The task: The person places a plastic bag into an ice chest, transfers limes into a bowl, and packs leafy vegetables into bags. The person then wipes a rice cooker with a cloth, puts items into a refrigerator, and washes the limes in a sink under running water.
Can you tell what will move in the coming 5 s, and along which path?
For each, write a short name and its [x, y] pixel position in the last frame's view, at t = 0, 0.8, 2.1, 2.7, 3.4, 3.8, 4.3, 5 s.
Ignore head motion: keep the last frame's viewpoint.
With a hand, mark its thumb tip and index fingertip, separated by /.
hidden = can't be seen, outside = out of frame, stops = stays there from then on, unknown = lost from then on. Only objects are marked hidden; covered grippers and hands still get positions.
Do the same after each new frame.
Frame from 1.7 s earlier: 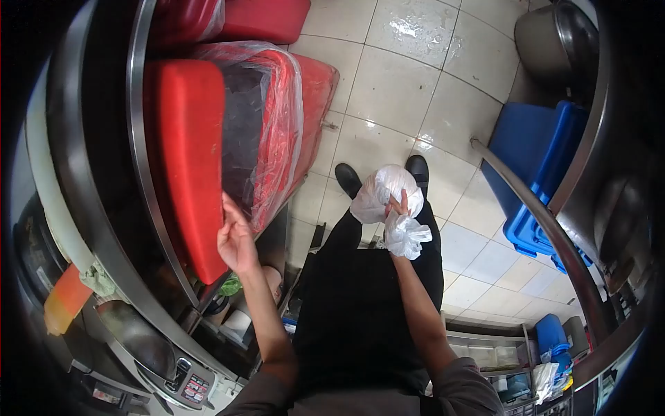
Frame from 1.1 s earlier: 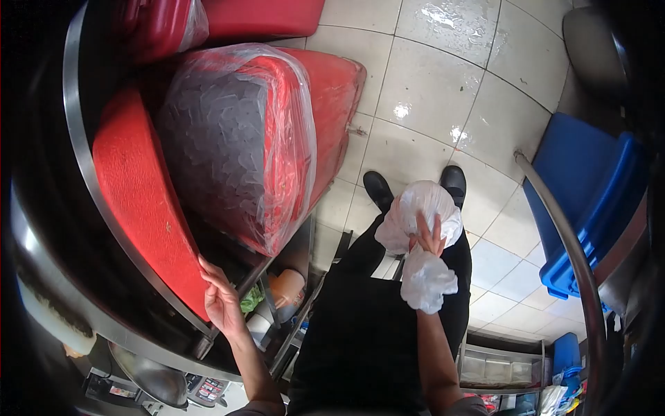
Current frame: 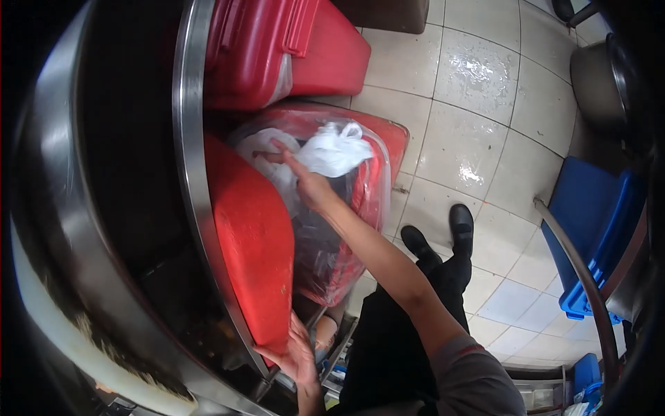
white plastic bag: [301, 153] [230, 136] [235, 152] [221, 142] [219, 134] stops
red ice chest lid: [253, 239] [252, 242] [238, 240] [234, 240] [232, 235] [232, 237] [226, 236] [234, 238]
left hand: [254, 348]/[280, 309] [263, 348]/[277, 315] [269, 353]/[276, 316] [267, 349]/[275, 316] [263, 350]/[275, 318] stops
right hand: [287, 151]/[268, 147] [213, 162]/[212, 153] [251, 127]/[250, 125] [216, 160]/[215, 147] [211, 145]/[216, 131] [221, 167]/[214, 146] [218, 165]/[212, 144] [229, 144]/[230, 136]

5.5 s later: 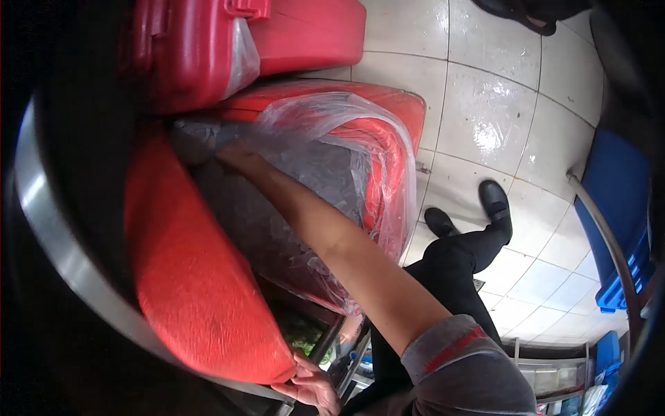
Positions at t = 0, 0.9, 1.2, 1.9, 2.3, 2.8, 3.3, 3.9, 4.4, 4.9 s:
red ice chest lid: [197, 265] [205, 256] [222, 253] [228, 249] [243, 244] [273, 357] outside outside stops
left hand: [270, 385]/[280, 346] [275, 383]/[283, 346] [274, 382]/[284, 344] [272, 383]/[284, 344] [267, 389]/[288, 339] [373, 339]/[383, 316] [347, 339]/[348, 321] [410, 414]/[417, 414] [327, 404]/[319, 395] [311, 359]/[303, 352]
right hand: [216, 157]/[217, 157] [221, 195]/[224, 193] [232, 186]/[234, 184] [210, 175]/[208, 164] [221, 180]/[212, 175] [368, 289]/[410, 203] [306, 192]/[300, 118] [583, 383]/[599, 362] outside/[364, 415] outside

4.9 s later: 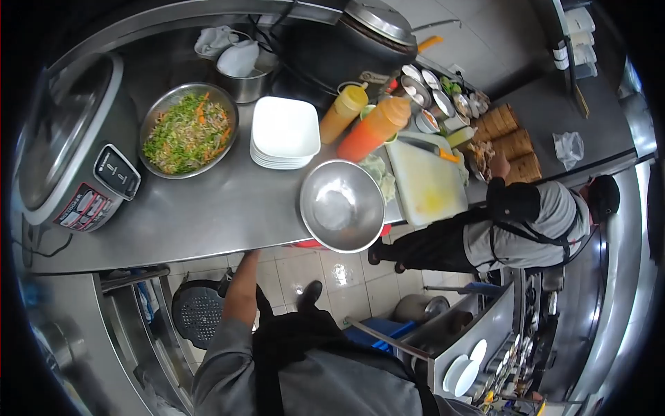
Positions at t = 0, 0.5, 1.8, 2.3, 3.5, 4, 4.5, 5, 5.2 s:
green plastic bag of limes: hidden hidden [187, 341] [251, 232] [278, 201] [267, 206] [273, 205] [273, 210] [272, 212]
left hand: [263, 233]/[256, 224] [257, 228]/[251, 220] [168, 354]/[161, 351] [225, 223]/[222, 213] [267, 186]/[267, 172] [261, 187]/[260, 187] [266, 207]/[251, 204] [255, 192]/[241, 207] [254, 170]/[246, 162]
right hand: [368, 348]/[367, 344] [369, 340]/[367, 334] [366, 234]/[385, 219] [325, 181]/[341, 144] [281, 179]/[278, 169] [275, 188]/[273, 190] [294, 193]/[298, 182] [300, 181]/[296, 185] [302, 181]/[294, 160]

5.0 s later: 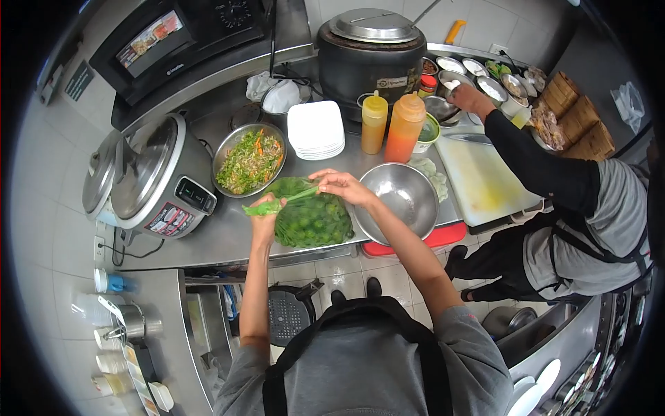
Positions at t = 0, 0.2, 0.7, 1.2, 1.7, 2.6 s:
green plastic bag of limes: [309, 215] [303, 216] [323, 219] [357, 212] [359, 215] [352, 219]
left hand: [283, 200]/[273, 212] [275, 184]/[269, 179] [375, 163]/[354, 175] [418, 179]/[402, 178] [405, 191]/[399, 179] [400, 189]/[395, 181]
right hand: [321, 188]/[320, 193] [319, 188]/[314, 172] [360, 200]/[324, 198] [372, 204]/[353, 200] [370, 211]/[356, 203] [364, 216]/[350, 210]

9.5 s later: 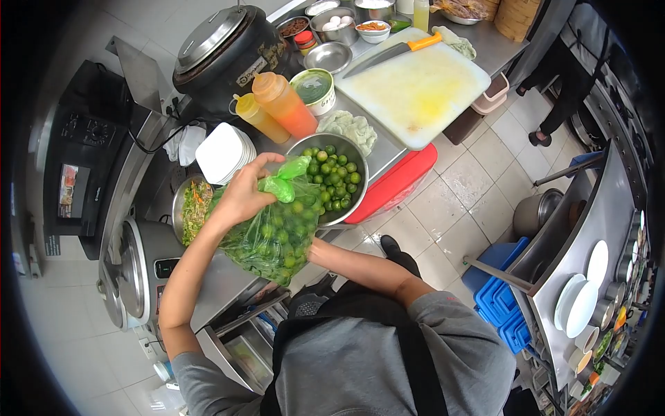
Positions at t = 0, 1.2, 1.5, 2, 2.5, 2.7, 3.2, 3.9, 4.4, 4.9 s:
green plastic bag of limes: [270, 226] [273, 226] [265, 230] [266, 224] [266, 221] [264, 219] [234, 230] [246, 250] [252, 242] [254, 237]
left hand: [275, 197]/[281, 162] [291, 196]/[296, 179] [304, 214]/[295, 181] [288, 194]/[293, 177] [283, 184]/[284, 174] [285, 182]/[284, 176] [195, 216]/[193, 201] [219, 243]/[217, 235] [233, 246]/[229, 239] [228, 249]/[226, 242]
right hand: [277, 213]/[258, 214] [281, 210]/[260, 213] [281, 208]/[259, 212] [282, 203]/[259, 207] [280, 203]/[256, 207] [278, 200]/[254, 204] [263, 193]/[245, 204] [230, 225]/[228, 221] [258, 232]/[247, 218] [259, 225]/[252, 221]

